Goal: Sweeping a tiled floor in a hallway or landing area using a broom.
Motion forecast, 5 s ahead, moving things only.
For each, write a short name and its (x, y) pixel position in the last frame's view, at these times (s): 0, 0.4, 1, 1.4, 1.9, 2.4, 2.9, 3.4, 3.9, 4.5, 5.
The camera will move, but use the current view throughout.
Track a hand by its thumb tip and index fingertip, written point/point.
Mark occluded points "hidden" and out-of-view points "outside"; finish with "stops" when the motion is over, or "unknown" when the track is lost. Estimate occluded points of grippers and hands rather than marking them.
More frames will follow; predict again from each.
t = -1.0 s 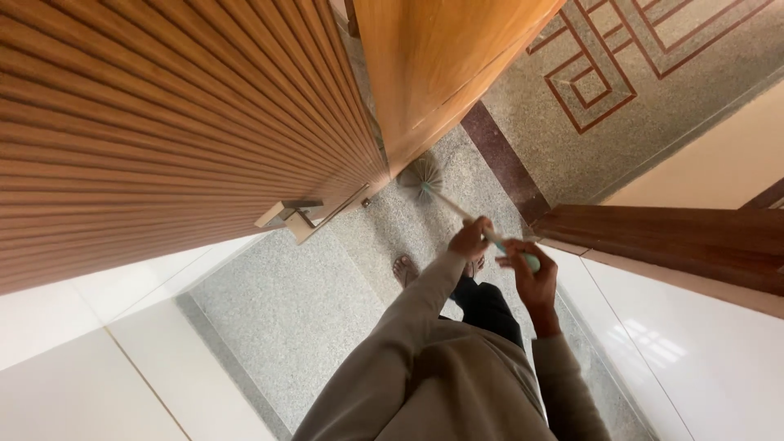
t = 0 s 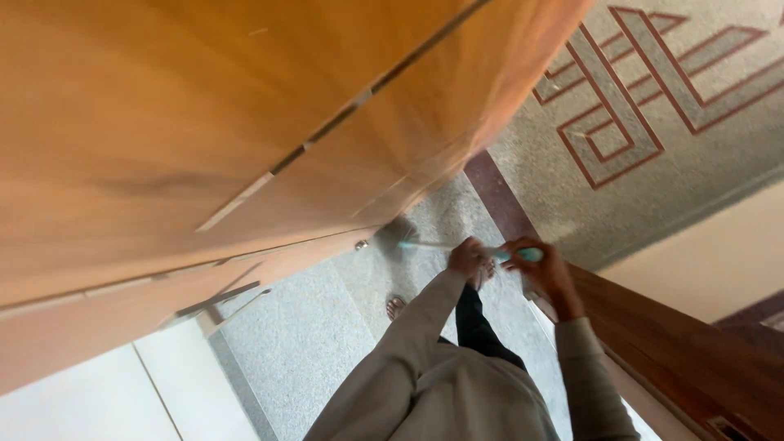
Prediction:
round-headed mop with white and teal handle: (439, 246) (514, 224) (429, 289) (514, 230) (552, 232) (461, 289) (571, 234) (499, 294) (531, 266) (638, 244) (547, 342)
left hand: (489, 256)/(481, 248) (564, 264)/(558, 251) (465, 295)/(457, 285) (536, 253)/(534, 242) (562, 262)/(560, 250) (479, 292)/(471, 280) (577, 265)/(580, 256) (497, 301)/(487, 288) (525, 273)/(525, 261) (613, 290)/(612, 278) (517, 364)/(525, 361)
right hand: (509, 258)/(506, 253) (599, 279)/(592, 272) (487, 285)/(481, 281) (576, 259)/(573, 250) (611, 274)/(603, 269) (503, 283)/(502, 281) (621, 279)/(619, 270) (534, 285)/(529, 285) (578, 271)/(577, 269) (638, 317)/(643, 312) (563, 347)/(566, 350)

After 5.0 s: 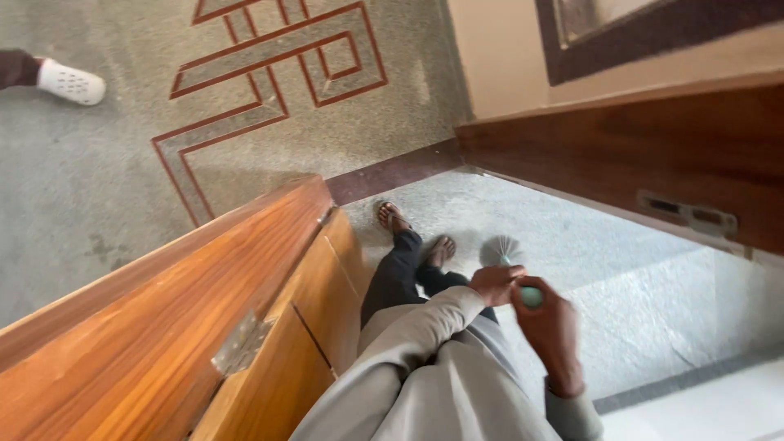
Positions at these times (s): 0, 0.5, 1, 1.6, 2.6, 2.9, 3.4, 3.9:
round-headed mop with white and teal handle: (510, 268) (500, 283) (483, 277) (620, 326) (539, 332) (545, 337) (510, 314) (555, 330)
left hand: (524, 289)/(524, 275) (493, 298)/(495, 289) (493, 296)/(490, 285) (605, 343)/(601, 337) (557, 356)/(550, 340) (542, 357)/(534, 345) (506, 321)/(501, 320) (536, 339)/(525, 331)
right hand: (515, 287)/(519, 281) (495, 340)/(499, 323) (522, 355)/(523, 340) (579, 370)/(586, 363) (599, 413)/(597, 399) (543, 397)/(543, 384) (504, 384)/(504, 366) (551, 402)/(554, 390)

